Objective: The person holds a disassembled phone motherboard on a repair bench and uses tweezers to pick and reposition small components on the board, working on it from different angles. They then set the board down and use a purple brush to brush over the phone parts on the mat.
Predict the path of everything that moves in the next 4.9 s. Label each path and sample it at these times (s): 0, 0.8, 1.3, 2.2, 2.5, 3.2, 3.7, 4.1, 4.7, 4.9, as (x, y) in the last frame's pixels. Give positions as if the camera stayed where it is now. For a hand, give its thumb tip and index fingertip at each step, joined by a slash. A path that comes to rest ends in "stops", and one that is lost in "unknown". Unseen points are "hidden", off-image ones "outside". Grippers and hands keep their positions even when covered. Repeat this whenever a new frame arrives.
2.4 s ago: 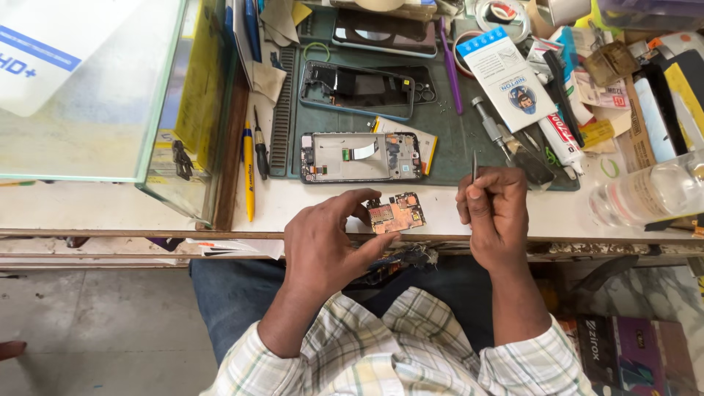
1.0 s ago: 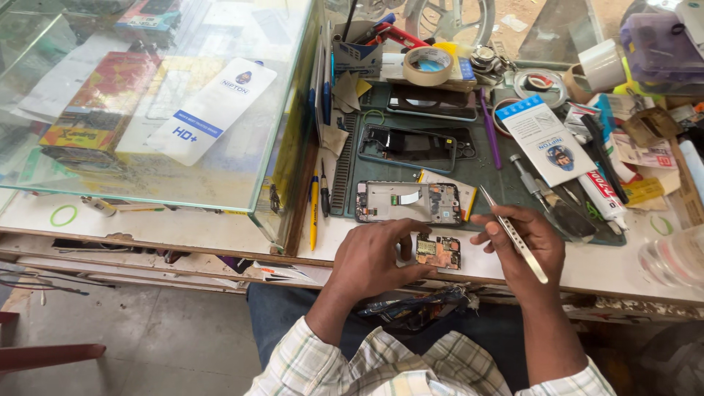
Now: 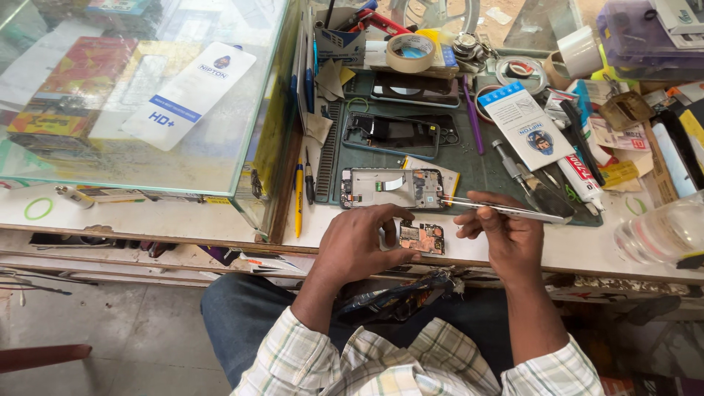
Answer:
copper-colored phone motherboard: (421, 238) (410, 223) (409, 219) stops
silver metal tweezers: (508, 210) (491, 196) (472, 205) (472, 203) (467, 204) (470, 200) (466, 200) (463, 201) stops
left hand: (414, 259)/(406, 222) (403, 241)/(398, 207) (400, 237)/(396, 202) (405, 235)/(399, 201) stops
right hand: (483, 210)/(472, 196) (477, 194)/(464, 185) (449, 203)/(449, 186) (450, 209)/(445, 201) (449, 207)/(444, 199) (451, 201)/(444, 187) (449, 205)/(441, 193) (443, 208)/(440, 202) (434, 204)/(434, 200) (436, 206)/(435, 201)

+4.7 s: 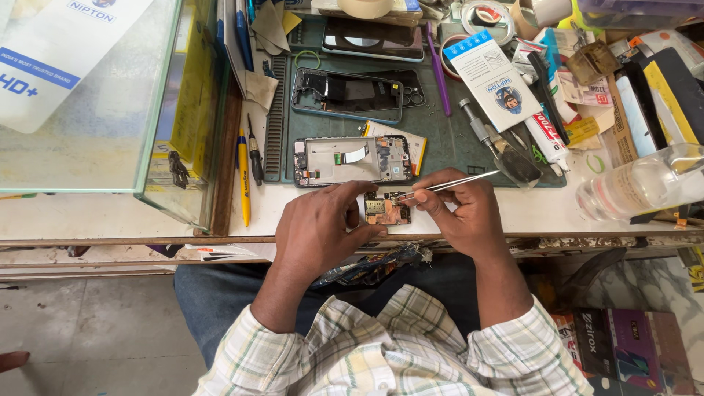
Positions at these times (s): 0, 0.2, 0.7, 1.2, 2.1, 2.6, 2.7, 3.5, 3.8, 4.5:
silver metal tweezers: (447, 185) (447, 187) (443, 192) (442, 195) (434, 183) (432, 183) (433, 183) (432, 184) (434, 183) (448, 173)
right hand: (417, 196)/(415, 190) (418, 197)/(416, 190) (415, 200)/(414, 192) (413, 203)/(412, 196) (406, 196)/(404, 189) (403, 195)/(402, 188) (405, 195)/(401, 186) (403, 199)/(403, 190) (405, 198)/(403, 188) (416, 189)/(416, 182)

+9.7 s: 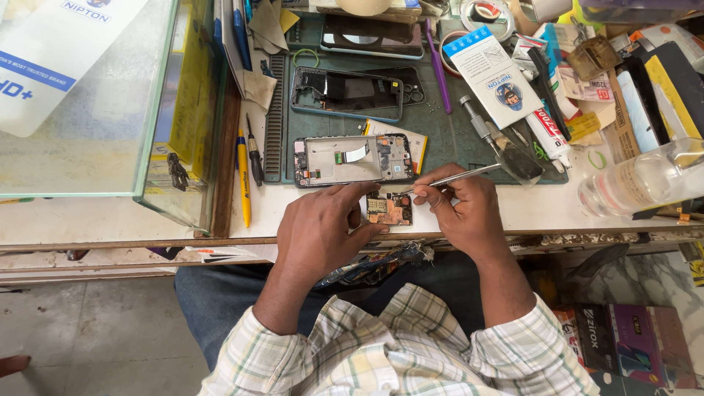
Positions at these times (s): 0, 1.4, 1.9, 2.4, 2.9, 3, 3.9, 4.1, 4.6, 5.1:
silver metal tweezers: (449, 179) (452, 179) (456, 180) (446, 202) (443, 201) (442, 202) (444, 203) (444, 204) (445, 208) (439, 215)
right hand: (419, 189)/(420, 188) (422, 187)/(419, 187) (424, 191)/(424, 186) (411, 214)/(413, 199) (410, 213)/(410, 200) (410, 213)/(409, 202) (409, 216)/(409, 203) (408, 216)/(409, 203) (411, 215)/(410, 205) (407, 223)/(407, 207)

